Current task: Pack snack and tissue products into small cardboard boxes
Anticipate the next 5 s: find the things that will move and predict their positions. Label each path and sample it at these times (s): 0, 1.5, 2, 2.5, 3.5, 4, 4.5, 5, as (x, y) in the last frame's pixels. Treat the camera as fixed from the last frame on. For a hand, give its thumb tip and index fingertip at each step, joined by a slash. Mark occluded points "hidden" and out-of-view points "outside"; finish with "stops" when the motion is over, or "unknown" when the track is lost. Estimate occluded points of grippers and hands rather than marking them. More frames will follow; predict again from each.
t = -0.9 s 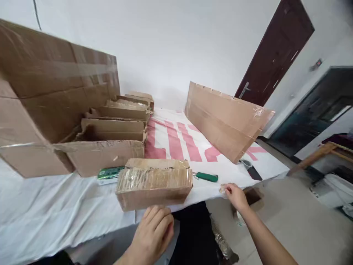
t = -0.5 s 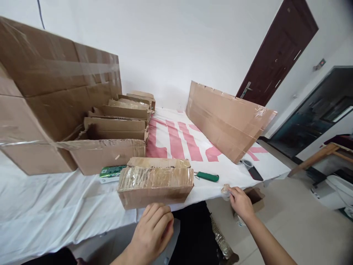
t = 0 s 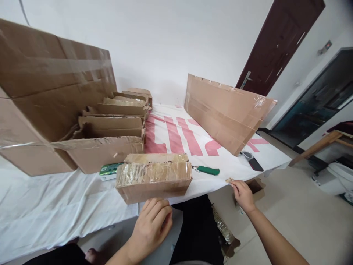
small cardboard box with torn flaps: (154, 179) (160, 178) (161, 184) (161, 182) (144, 183) (128, 188) (121, 194) (121, 194)
yellow snack box: hidden hidden (159, 179) (159, 179) (150, 158) (171, 165) (180, 159) (130, 116)
left hand: (169, 211)/(173, 214) (120, 191)/(118, 183) (124, 189)/(128, 195) (131, 189)/(124, 178) (112, 213)/(96, 168) (108, 210)/(82, 177) (41, 196)/(53, 151) (114, 123)/(97, 95)

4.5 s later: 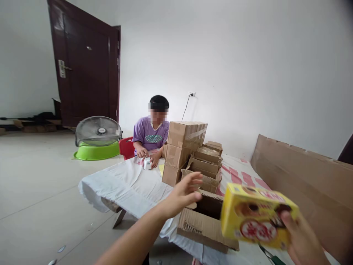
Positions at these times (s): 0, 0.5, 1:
yellow snack box: (258, 218) (233, 171) hidden
left hand: (199, 195)/(200, 177) (230, 174)/(220, 157) (189, 264)/(187, 260)
right hand: (277, 211)/(271, 201) (239, 177)/(236, 165) unknown

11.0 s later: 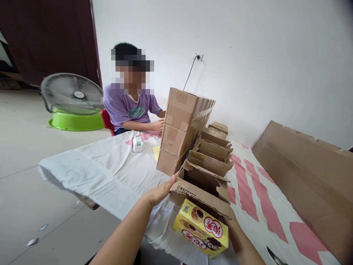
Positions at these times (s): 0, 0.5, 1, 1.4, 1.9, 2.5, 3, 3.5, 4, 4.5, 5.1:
yellow snack box: (201, 228) (201, 228) (194, 218) stops
left hand: (175, 174)/(186, 177) (170, 177)/(172, 180) (170, 226)/(177, 208) (171, 217)/(172, 202) (181, 195)/(184, 178) (182, 179)/(187, 171) (184, 178)/(183, 165) (182, 174)/(181, 176) (185, 182)/(186, 179) (170, 177)/(177, 188) (183, 179)/(184, 172)

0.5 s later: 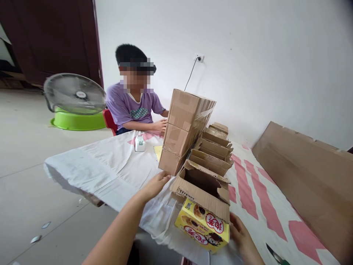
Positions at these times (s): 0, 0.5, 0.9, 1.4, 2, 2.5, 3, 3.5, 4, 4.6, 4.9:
yellow snack box: (202, 226) (196, 216) stops
left hand: (172, 176)/(174, 179) (173, 223)/(179, 206) (174, 214)/(175, 200) (184, 192)/(187, 177) (185, 177)/(189, 170) (186, 177)/(185, 164) (185, 172)/(184, 175) (187, 180)/(188, 177) (174, 175)/(180, 186) (185, 178)/(186, 170) (185, 179)/(188, 169)
right hand: (229, 220)/(224, 212) (205, 233)/(205, 217) (216, 228)/(219, 219) (222, 206)/(224, 192) (225, 200)/(228, 187) (193, 183)/(194, 171) (194, 174)/(190, 172) (196, 179)/(191, 176) (185, 210)/(189, 204) (199, 178)/(195, 173) (196, 181)/(192, 177)

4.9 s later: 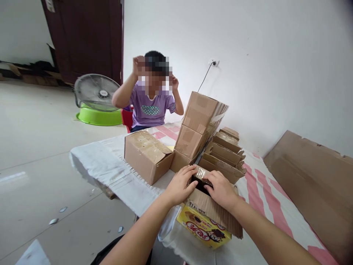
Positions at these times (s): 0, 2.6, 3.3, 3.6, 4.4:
small taped cardboard box: (148, 156) (146, 171) (214, 258) outside outside
left hand: (196, 182)/(200, 172) (157, 186)/(145, 167) unknown

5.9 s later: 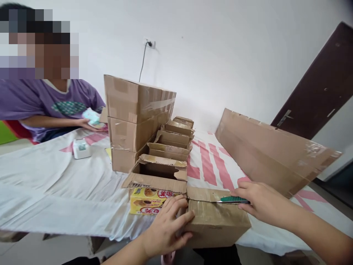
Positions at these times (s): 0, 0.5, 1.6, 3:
green utility knife: (233, 200) (250, 205) (255, 205) (260, 233)
left hand: (186, 230)/(195, 215) (189, 226)/(195, 212) (188, 226)/(197, 208) (191, 224)/(201, 209)
right hand: (240, 205)/(228, 198) (257, 207)/(251, 206) (261, 209)/(253, 202) (227, 200)/(222, 203)

